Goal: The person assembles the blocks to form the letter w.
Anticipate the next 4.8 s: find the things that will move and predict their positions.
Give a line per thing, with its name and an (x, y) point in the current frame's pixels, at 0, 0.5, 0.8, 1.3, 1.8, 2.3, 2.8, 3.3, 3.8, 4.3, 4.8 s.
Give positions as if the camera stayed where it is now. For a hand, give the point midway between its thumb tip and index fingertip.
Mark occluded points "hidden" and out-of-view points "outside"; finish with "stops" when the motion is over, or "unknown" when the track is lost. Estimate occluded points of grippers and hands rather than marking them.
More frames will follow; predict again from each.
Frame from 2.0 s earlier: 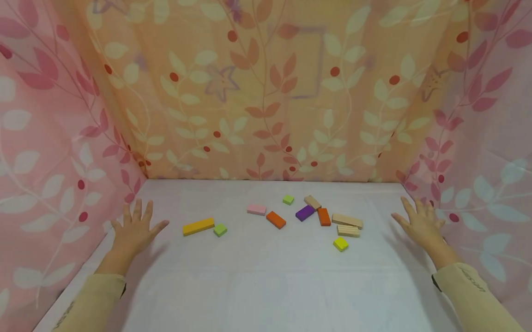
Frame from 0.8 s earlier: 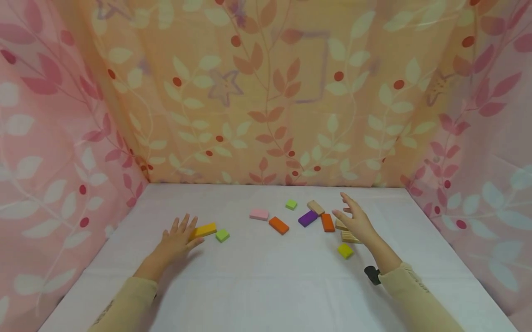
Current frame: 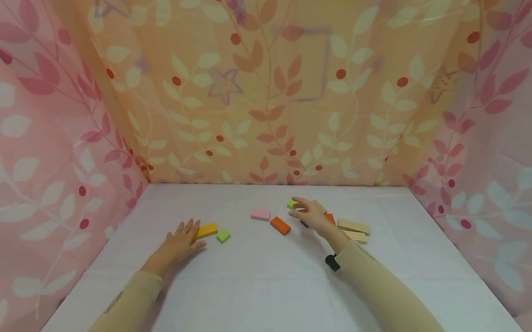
pink rectangular block: (260, 214) (260, 214) (260, 214) (260, 215) (254, 210) (249, 225) stops
long yellow block: (205, 231) (205, 231) (205, 231) (205, 231) (205, 231) (205, 231) (204, 231) (202, 231) (218, 245) (237, 255) (253, 248)
right hand: (290, 205) (265, 207) (261, 214) (263, 218) (255, 209) (246, 220) stops

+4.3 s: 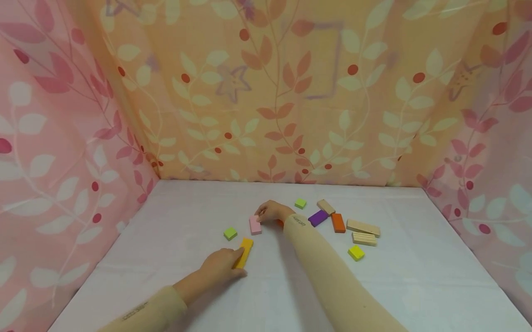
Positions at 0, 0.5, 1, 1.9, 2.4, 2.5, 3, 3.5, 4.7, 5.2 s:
long yellow block: (244, 254) (259, 247) stops
small green square block: (230, 233) (230, 233) (230, 233) (230, 233) (230, 233) (230, 233) (230, 233) (235, 228) (279, 265) (275, 265)
left hand: (243, 264) (260, 258) (262, 256) (262, 256) (262, 256) (261, 257) (239, 265) (237, 260) (258, 236) (258, 236)
right hand: (255, 221) (255, 220) (254, 221) (254, 220) (262, 211) (257, 215) (231, 232) (235, 230) (278, 267) (275, 267)

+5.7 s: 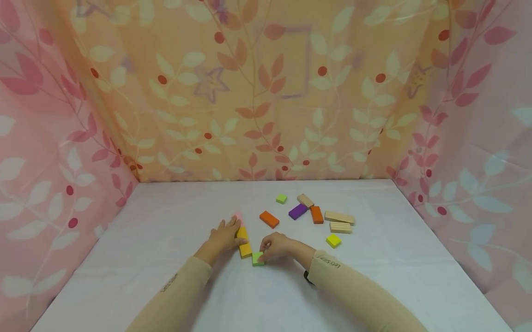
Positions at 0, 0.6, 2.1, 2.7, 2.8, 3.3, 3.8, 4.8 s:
orange rectangular block: (269, 219) (269, 219) (269, 218) (270, 226) (270, 226) (273, 223) (270, 239) (268, 242)
right hand: (259, 259) (265, 237) (271, 224) (271, 230) (272, 230) (275, 223) (268, 233) (265, 241)

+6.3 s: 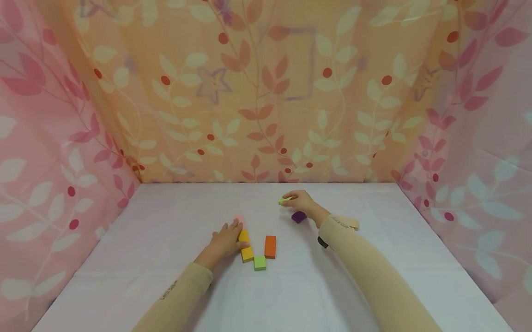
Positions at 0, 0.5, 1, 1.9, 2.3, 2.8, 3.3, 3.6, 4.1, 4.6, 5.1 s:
purple rectangular block: (298, 217) (298, 217) (300, 214) (297, 206) (291, 213) (280, 219) (273, 224) stops
right hand: (282, 202) (288, 202) (300, 215) (296, 207) (292, 206) (280, 214) (270, 221) (269, 223) (268, 224) (271, 218) (286, 202)

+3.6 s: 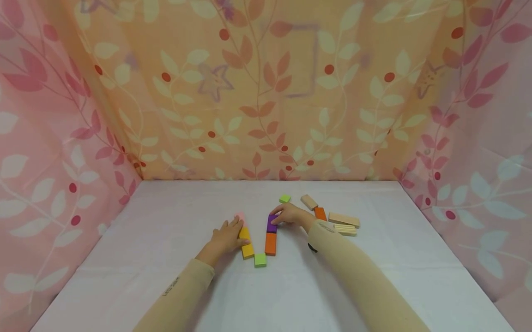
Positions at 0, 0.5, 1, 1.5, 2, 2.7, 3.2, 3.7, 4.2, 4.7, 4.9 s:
small green square block: (285, 198) (285, 198) (285, 198) (285, 198) (285, 199) (285, 211) stops
left hand: (244, 233) (244, 232) (244, 232) (247, 231) (271, 235) (274, 238) stops
right hand: (269, 221) (269, 222) (272, 216) (287, 200) (287, 201) (285, 212) (285, 216) (284, 216) (284, 214) (300, 204) (308, 200)

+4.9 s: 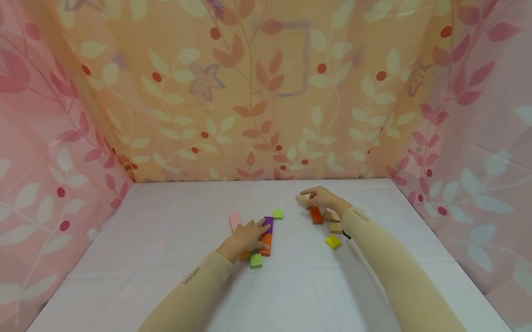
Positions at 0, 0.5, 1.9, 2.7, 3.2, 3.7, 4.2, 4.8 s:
short plain wooden block: (303, 200) (304, 201) (304, 197) (293, 227) (291, 227) stops
right hand: (302, 199) (304, 199) (303, 194) (290, 225) (288, 227) (285, 225) (298, 216) (316, 212)

